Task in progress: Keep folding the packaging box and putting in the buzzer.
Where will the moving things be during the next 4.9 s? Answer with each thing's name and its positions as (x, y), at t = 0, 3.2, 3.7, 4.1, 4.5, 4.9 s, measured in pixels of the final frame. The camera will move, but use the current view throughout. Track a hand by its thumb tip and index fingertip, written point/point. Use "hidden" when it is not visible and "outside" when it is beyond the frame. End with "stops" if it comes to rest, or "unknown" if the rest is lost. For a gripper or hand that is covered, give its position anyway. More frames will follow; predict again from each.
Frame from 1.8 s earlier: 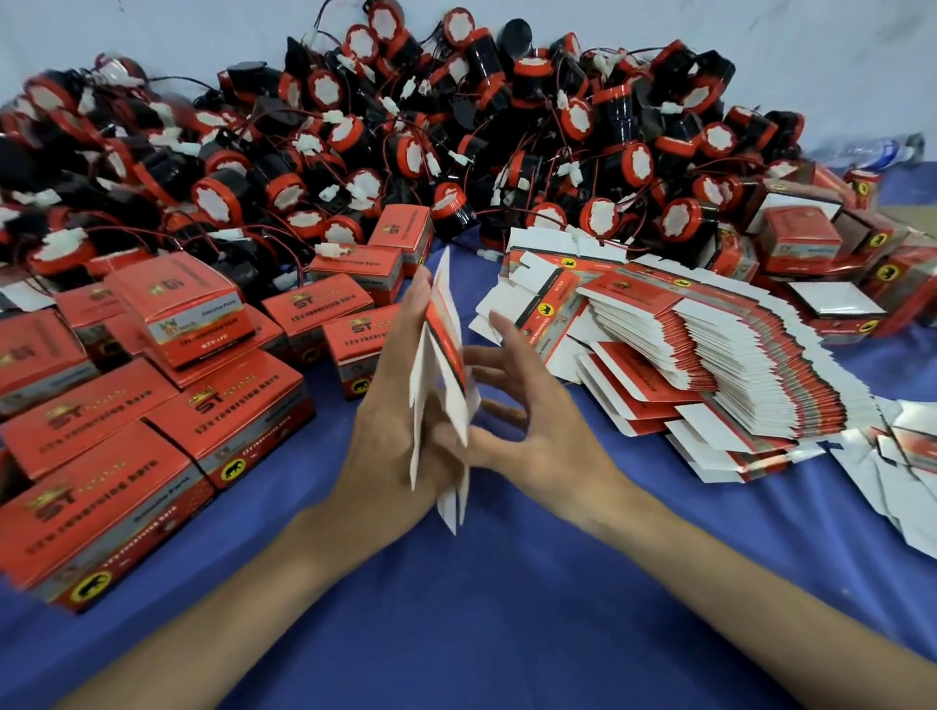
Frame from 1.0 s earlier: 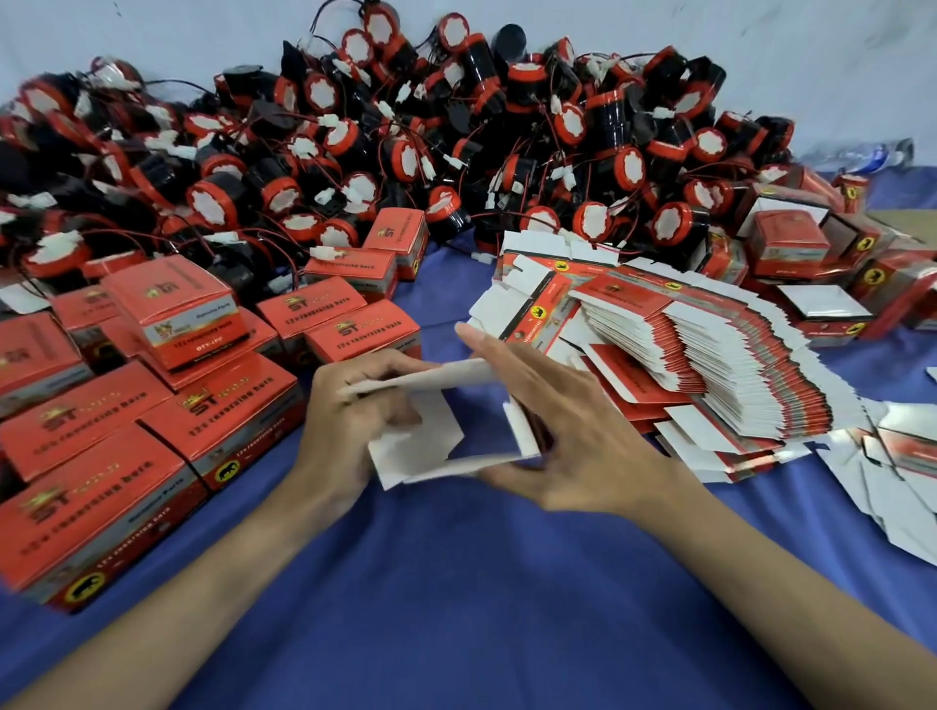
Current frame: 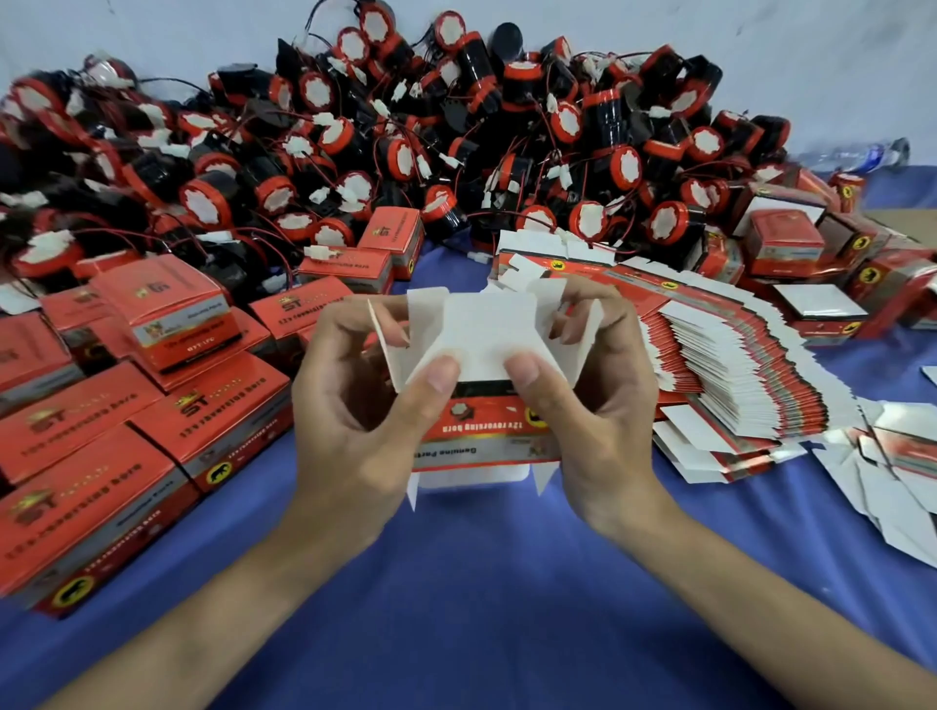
red cardboard packaging box: (483, 388) (470, 390) (473, 390) (475, 391) (473, 404) (449, 385)
left hand: (446, 358)/(415, 336) (464, 383)/(425, 319) (460, 411)/(434, 337) (453, 411)/(434, 347) (442, 382)/(454, 349) (417, 360)/(427, 321)
right hand: (512, 357)/(553, 324) (503, 355)/(495, 289) (478, 397)/(485, 322) (481, 406)/(501, 307) (450, 413)/(471, 349) (459, 393)/(454, 349)

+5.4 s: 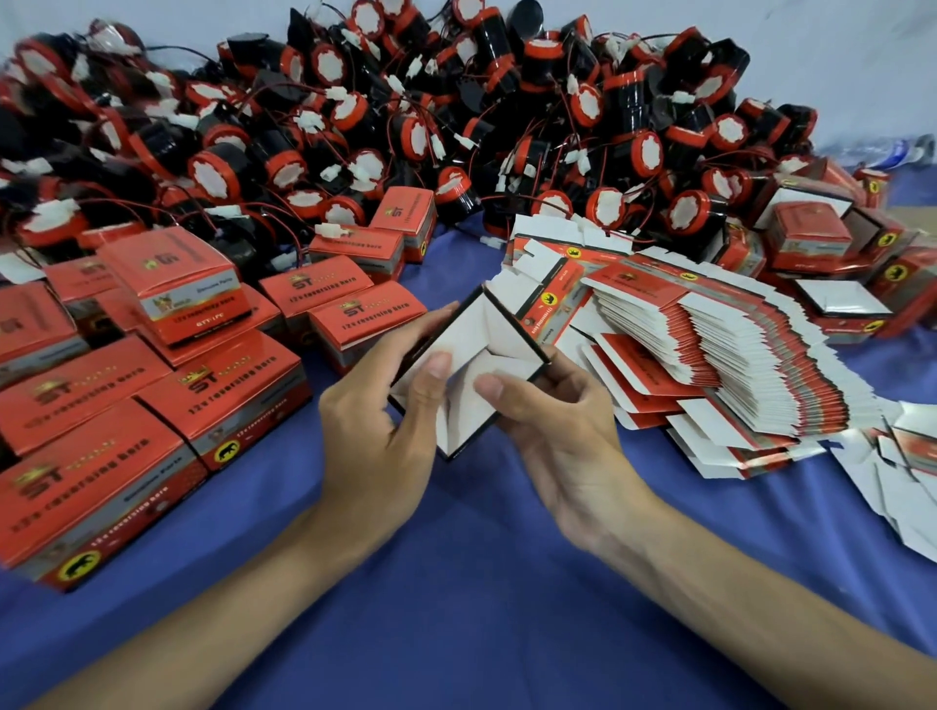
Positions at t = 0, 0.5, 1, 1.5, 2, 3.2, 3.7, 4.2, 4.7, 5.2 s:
red cardboard packaging box: (470, 370) (471, 374) (482, 380) (499, 368) (511, 372) (421, 357) (430, 354) (433, 331) (426, 286) (426, 286)
red and black buzzer: (455, 192) (455, 192) (455, 192) (455, 192) (455, 192) (449, 186) (445, 222) (460, 482) (473, 428) (442, 358)
left hand: (447, 341)/(452, 304) (403, 331)/(446, 314) (426, 341)/(464, 321) (459, 360)/(477, 313) (446, 357)/(471, 320) (394, 345)/(394, 275) (390, 351)/(393, 304) (443, 330)/(384, 238) (489, 420)/(486, 356) (446, 366)/(414, 303)
right hand: (475, 384)/(472, 357) (458, 401)/(442, 350) (489, 391)/(459, 344) (477, 391)/(494, 339) (477, 359)/(509, 320) (435, 222)/(452, 179) (415, 255)/(433, 231) (430, 536)/(448, 399) (441, 481)/(437, 365) (444, 397)/(495, 293)

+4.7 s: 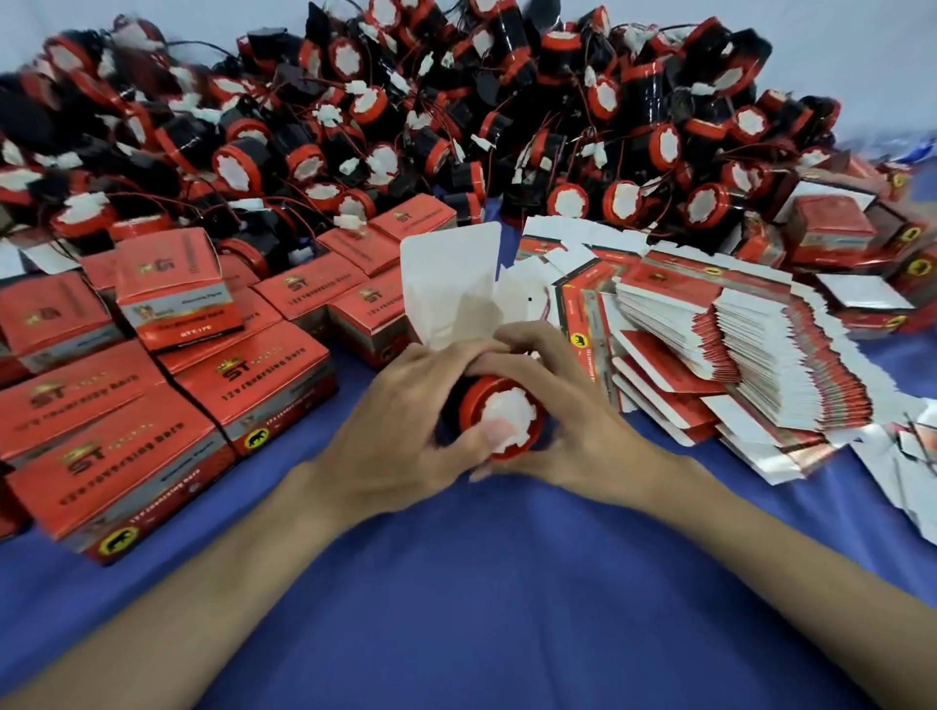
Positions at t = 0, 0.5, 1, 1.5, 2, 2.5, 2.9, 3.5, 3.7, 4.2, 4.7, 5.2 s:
red cardboard packaging box: (461, 310) (461, 310) (461, 310) (461, 310) (461, 310) (469, 341) (469, 340) (456, 326) (454, 328) (449, 320) (449, 320) (470, 344)
red and black buzzer: (495, 416) (466, 347) (496, 356) (483, 370) (471, 349) (463, 260) (473, 284) (453, 322) (452, 324) (453, 324) (451, 335) (469, 330)
left hand: (509, 409)/(506, 348) (468, 356)/(439, 293) (496, 376)/(453, 368) (534, 407)/(480, 299) (519, 388)/(449, 300) (454, 316)/(395, 239) (424, 343)/(414, 269) (447, 351)/(433, 303) (450, 342)/(429, 320) (433, 347)/(428, 323) (438, 344)/(432, 304) (438, 341)/(432, 307)
right hand: (462, 468)/(458, 355) (466, 386)/(515, 285) (465, 401)/(507, 287) (489, 412)/(496, 280) (480, 383)/(518, 284) (461, 295)/(456, 201) (479, 308)/(462, 233) (461, 324)/(463, 303) (460, 322)/(464, 304) (445, 325)/(452, 298) (450, 317)/(453, 323) (514, 321)/(522, 319)

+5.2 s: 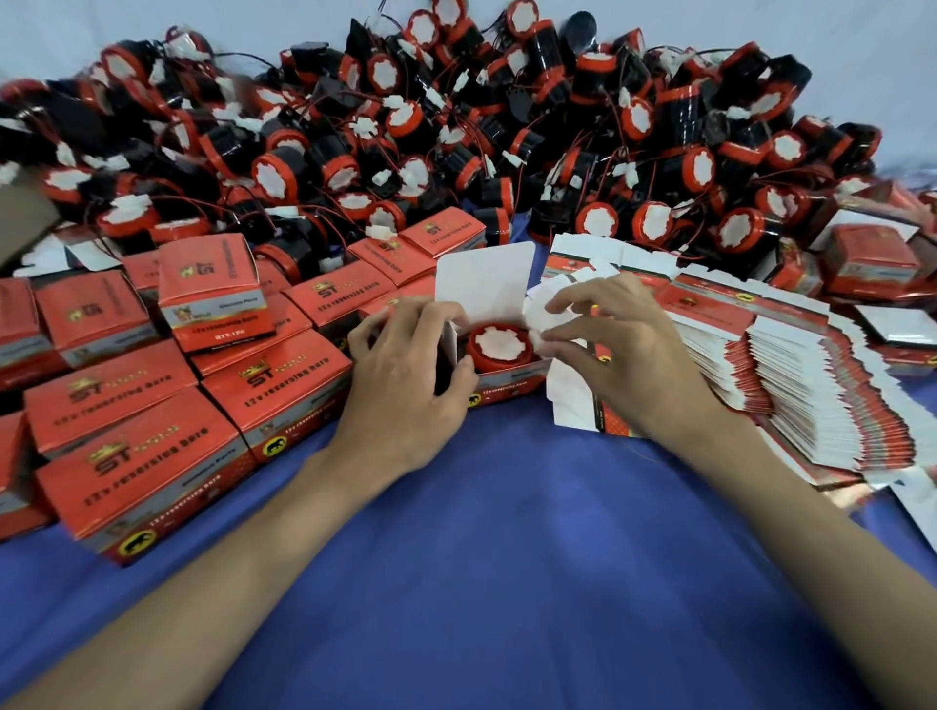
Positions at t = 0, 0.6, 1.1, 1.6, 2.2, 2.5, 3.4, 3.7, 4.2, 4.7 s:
red cardboard packaging box: (495, 359) (493, 355) (494, 353) (491, 367) (500, 377) stops
left hand: (465, 355)/(459, 320) (466, 353)/(467, 307) (461, 352)/(469, 298) (473, 334)/(491, 309) (501, 358)/(502, 320) (506, 371)/(501, 327) (487, 359)/(496, 327) (489, 363)/(497, 332) (482, 355)/(495, 330) (481, 375)/(495, 337)
right hand: (542, 338)/(549, 337) (548, 347)/(537, 338) (537, 348)/(541, 354) (528, 375)/(514, 340) (537, 316)/(511, 332) (516, 359)/(510, 324) (525, 361)/(514, 331) (529, 367)/(527, 338) (527, 366)/(524, 342) (516, 380)/(515, 340)

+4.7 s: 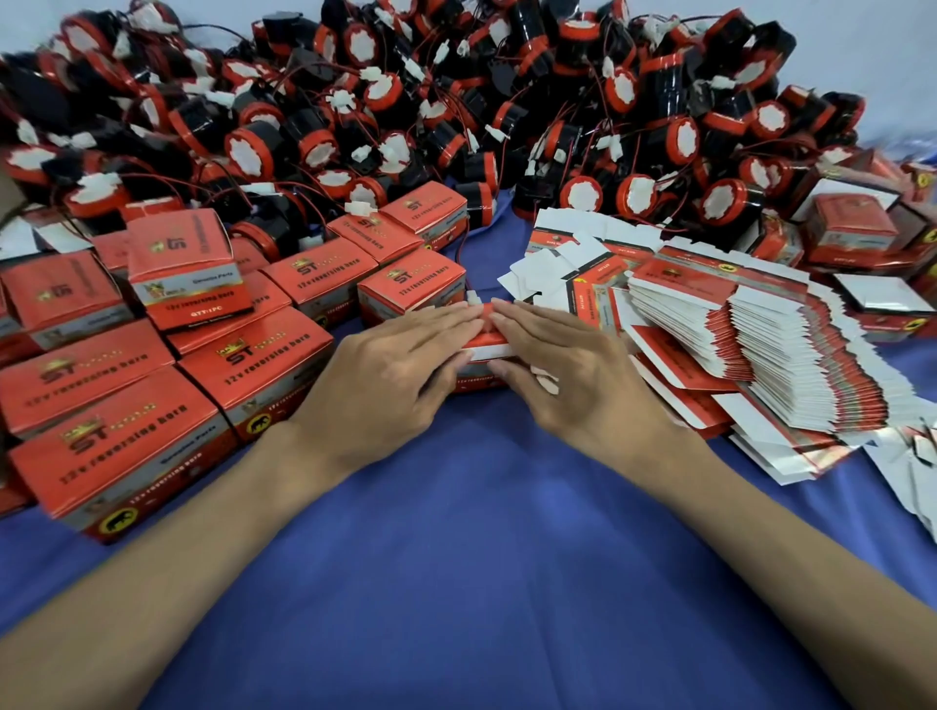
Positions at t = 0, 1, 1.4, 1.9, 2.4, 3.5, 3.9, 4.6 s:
red cardboard packaging box: (483, 348) (487, 351) (474, 351) (472, 354) (465, 352) (433, 316) (378, 316) (378, 316)
red cardboard packaging box: hidden hidden hidden hidden hidden (674, 289) (591, 305) (495, 366)
left hand: (464, 348)/(477, 311) (471, 357)/(494, 310) (459, 360)/(491, 320) (461, 361)/(458, 324) (451, 357)/(467, 332) (428, 314)/(415, 304) (471, 349)/(472, 278) (508, 358)/(507, 306)
right hand: (499, 353)/(498, 314) (507, 348)/(516, 336) (507, 351)/(504, 330) (509, 354)/(489, 341) (504, 350)/(486, 334) (639, 296)/(622, 285) (671, 246)/(656, 202) (452, 427)/(502, 259)

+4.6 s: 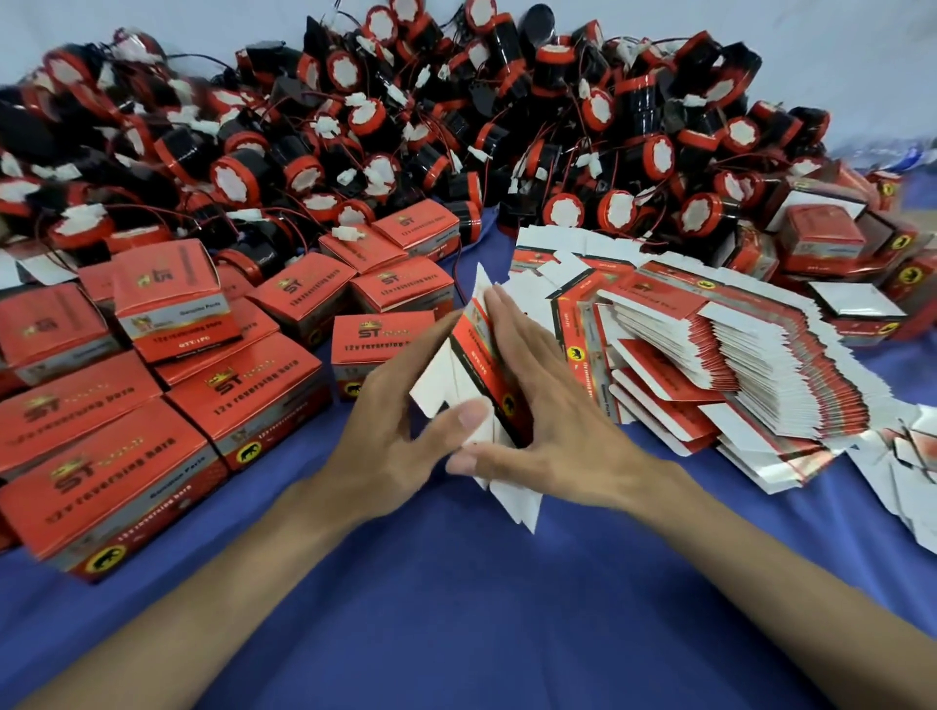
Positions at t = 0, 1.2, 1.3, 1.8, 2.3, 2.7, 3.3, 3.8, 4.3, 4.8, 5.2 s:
red cardboard packaging box: (483, 388) (454, 387) (453, 383) (455, 364) (471, 401) (498, 316) (484, 367) (480, 370) (486, 383) (479, 395) (485, 388)
left hand: (495, 381)/(493, 328) (459, 379)/(467, 381) (453, 385)/(462, 393) (444, 372)/(440, 348) (467, 416)/(486, 394) (504, 371)/(453, 300) (482, 368)/(401, 260) (455, 356)/(395, 345) (460, 342)/(451, 311) (436, 359)/(457, 393) (436, 328)/(472, 351)
right hand: (442, 450)/(487, 281) (470, 382)/(465, 300) (467, 383)/(464, 305) (467, 467)/(466, 304) (445, 466)/(480, 276) (474, 353)/(556, 270) (502, 361)/(543, 262) (504, 366)/(555, 286) (501, 351)/(526, 294) (515, 371)/(464, 323) (518, 359)/(510, 359)

